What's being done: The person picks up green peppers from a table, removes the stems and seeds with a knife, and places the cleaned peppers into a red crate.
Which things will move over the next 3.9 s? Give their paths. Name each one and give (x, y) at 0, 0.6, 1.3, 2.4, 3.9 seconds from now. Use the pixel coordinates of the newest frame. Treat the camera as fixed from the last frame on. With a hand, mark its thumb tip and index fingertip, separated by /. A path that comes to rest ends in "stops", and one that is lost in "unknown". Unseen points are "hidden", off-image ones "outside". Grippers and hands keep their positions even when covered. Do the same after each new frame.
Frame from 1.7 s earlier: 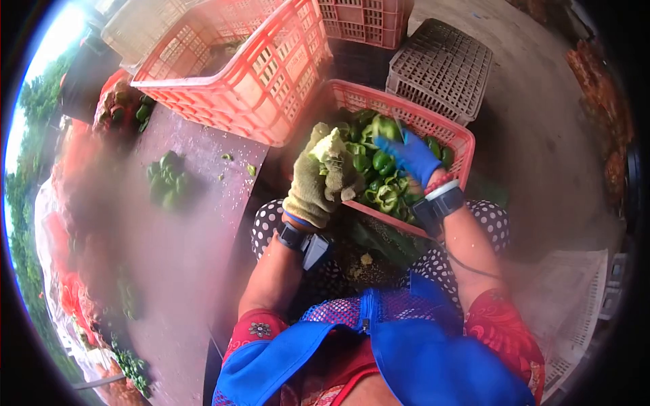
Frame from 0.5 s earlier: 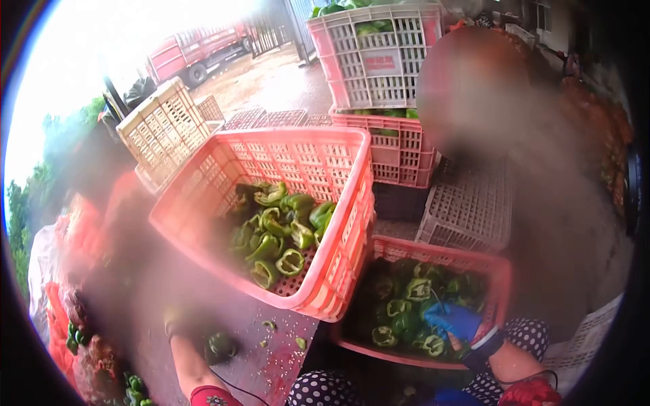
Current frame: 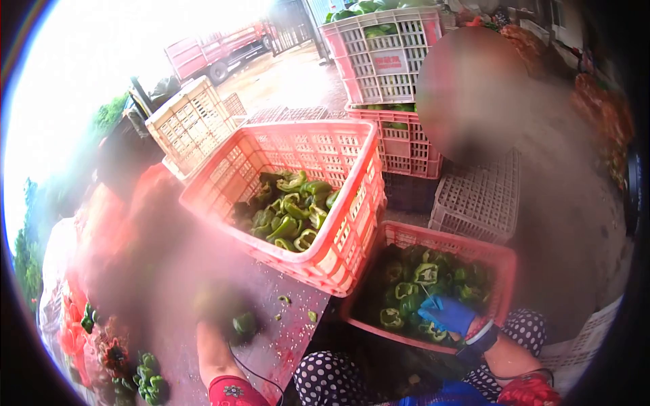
curved knife with wooden handle: (431, 302) (429, 311) (430, 318) (422, 327) (440, 308)
green bell pepper: hidden (219, 278) (249, 270) (359, 331) (420, 298)
left hand: (233, 284)/(221, 283) (220, 270)/(205, 265) (243, 279)/(230, 274) (341, 321)/(358, 315) (432, 310)/(426, 287)
right hand: (422, 312)/(424, 311) (414, 311)/(416, 310) (413, 317)/(414, 316) (406, 332)/(396, 313) (434, 319)/(437, 281)

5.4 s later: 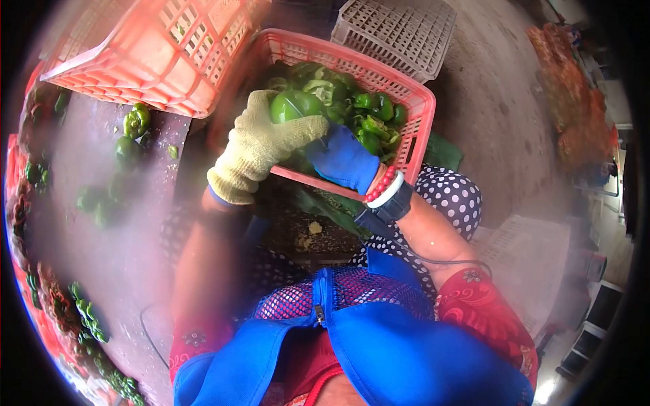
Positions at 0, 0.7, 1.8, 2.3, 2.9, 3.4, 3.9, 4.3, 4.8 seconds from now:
curved knife with wooden handle: (313, 130) (339, 138) (371, 109) (364, 112) (359, 113) (336, 104) (347, 127) (347, 135) (349, 141)
green bell pepper: (297, 112) (243, 85) (313, 118) (324, 125) (295, 102) (316, 117) (317, 133) (315, 141) (336, 132)
left hand: (316, 126)/(283, 101) (256, 82)/(270, 77) (253, 94)/(304, 82) (307, 100)/(326, 102) (283, 99)/(290, 70) (309, 129)/(295, 105) (314, 143)/(298, 122) (316, 134)/(309, 136) (284, 92)/(300, 111)
right hand: (300, 143)/(297, 113) (316, 135)/(312, 118) (379, 101)/(334, 101) (343, 104)/(336, 111) (350, 92)/(335, 95) (322, 123)/(327, 107) (315, 135)/(306, 119) (328, 131)/(307, 139) (343, 112)/(321, 122)

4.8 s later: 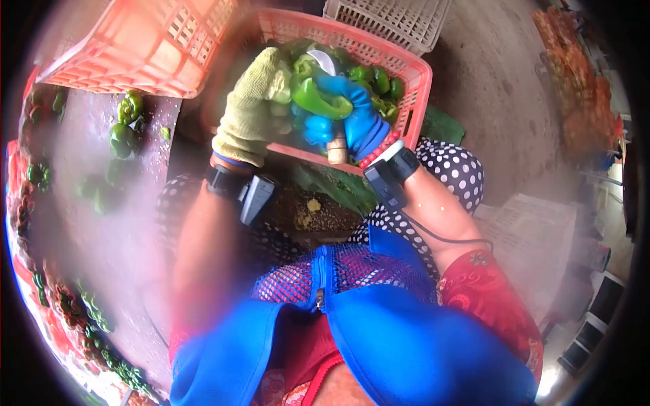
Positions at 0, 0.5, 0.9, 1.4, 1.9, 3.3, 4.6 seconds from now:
curved knife with wooden handle: (333, 107) (361, 106) (360, 79) (306, 89) (344, 81) (310, 108) (319, 106)
yellowish green bell pepper: (131, 107) (131, 107) (126, 105) (194, 87) (298, 85) (234, 51) (284, 100)
left hand: (263, 61)/(281, 79) (134, 212)/(129, 214) (133, 117)/(122, 101) (189, 99)/(163, 49) (275, 83)/(307, 84) (258, 53)/(250, 51) (304, 123)/(292, 78)
right hand: (325, 77)/(303, 88) (327, 83)/(332, 82) (346, 53)/(330, 61) (289, 71)/(265, 78) (306, 109)/(296, 56) (301, 110)/(298, 86) (309, 78)/(282, 99)

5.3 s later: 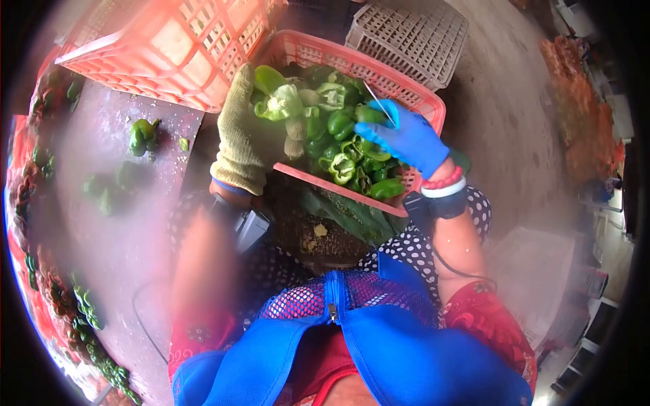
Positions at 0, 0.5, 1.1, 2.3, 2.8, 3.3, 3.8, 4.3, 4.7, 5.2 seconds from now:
curved knife with wooden handle: (388, 118) (372, 106) (360, 121) (371, 117) (337, 141) (350, 137) (348, 164) (372, 116) (337, 132) (329, 127)
yellowish green bell pepper: (276, 98) (334, 110) (342, 113) hidden hidden hidden hidden hidden hidden hidden
green bell pepper: (143, 136) (143, 136) (143, 136) (143, 136) (153, 128) (307, 123) (293, 91) (271, 88) (301, 106) (311, 112)
left hand: (248, 72)/(291, 79) (309, 79)/(345, 116) (337, 116)/(329, 121) (155, 237)/(145, 239) (164, 130)/(157, 123) (321, 153)/(331, 117) (290, 101)/(305, 89) (272, 94)/(285, 79) (309, 118)/(309, 110) (322, 128)/(310, 120)
right hand: (362, 122)/(364, 108) (344, 98)/(337, 94) (334, 119)/(326, 105) (355, 100)/(344, 106) (322, 122)/(303, 131) (324, 139)/(315, 94) (345, 126)/(336, 128) (349, 117)/(341, 117) (323, 138)/(331, 101) (324, 141)/(334, 108)

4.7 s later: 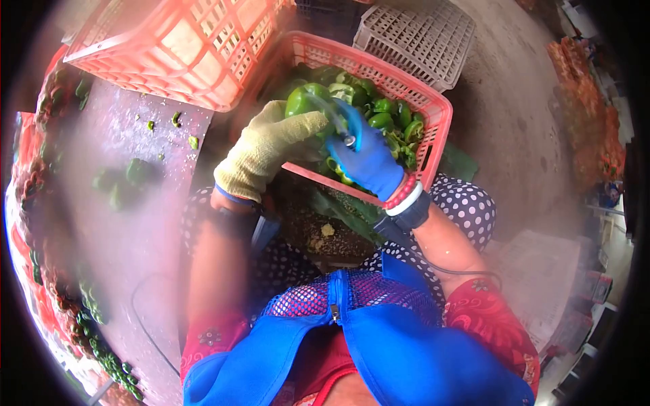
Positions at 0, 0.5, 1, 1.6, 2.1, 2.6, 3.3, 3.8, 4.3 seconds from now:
curved knife with wooden handle: (344, 132) (337, 127) (340, 130) (367, 120) (369, 122) (388, 95) (370, 122) (362, 134) (360, 119)
green bell pepper: (309, 106) (319, 111) (329, 117) (332, 123) (323, 134) (285, 99) (334, 121) (333, 130) hidden
left hand: (317, 118)/(316, 109) (330, 127)/(318, 119) (334, 134)/(319, 122) (337, 143)/(326, 122) (314, 137)/(321, 124) (292, 97)/(289, 81) (342, 129)/(332, 125) (278, 82)/(316, 110) (178, 262)/(174, 271)
right hand: (330, 138)/(338, 101) (331, 141)/(342, 108) (314, 152)/(313, 120) (342, 127)/(333, 91) (357, 118)/(324, 115) (378, 68)/(359, 80) (340, 132)/(332, 115) (354, 122)/(318, 124) (340, 130)/(349, 118)

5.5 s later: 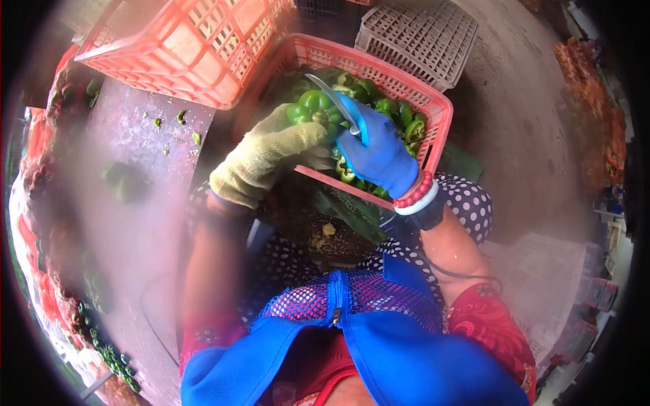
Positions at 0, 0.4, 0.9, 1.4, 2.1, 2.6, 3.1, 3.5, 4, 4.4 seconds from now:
curved knife with wooden handle: (350, 124) (344, 130) (338, 123) (350, 116) (354, 120) (345, 120) (334, 126) (324, 121) (338, 107) (349, 108)
green bell pepper: (314, 113) (311, 113) (322, 116) (318, 105) (326, 123) (317, 114) hidden hidden hidden hidden
left hand: (322, 127)/(330, 111) (315, 124)/(324, 123) (331, 133)/(310, 124) (327, 127)/(317, 95) (331, 136)/(323, 113) (321, 128)/(314, 127) (306, 104)/(311, 105) (292, 99)/(304, 101) (313, 116)/(307, 88) (323, 117)/(317, 93)
right hand: (343, 133)/(329, 95) (339, 138)/(337, 101) (332, 146)/(340, 129) (342, 96)/(320, 100) (335, 110)/(319, 113) (328, 105)/(315, 107) (320, 94)/(310, 106) (300, 125)/(307, 99) (318, 108)/(322, 100) (330, 102)/(327, 106)

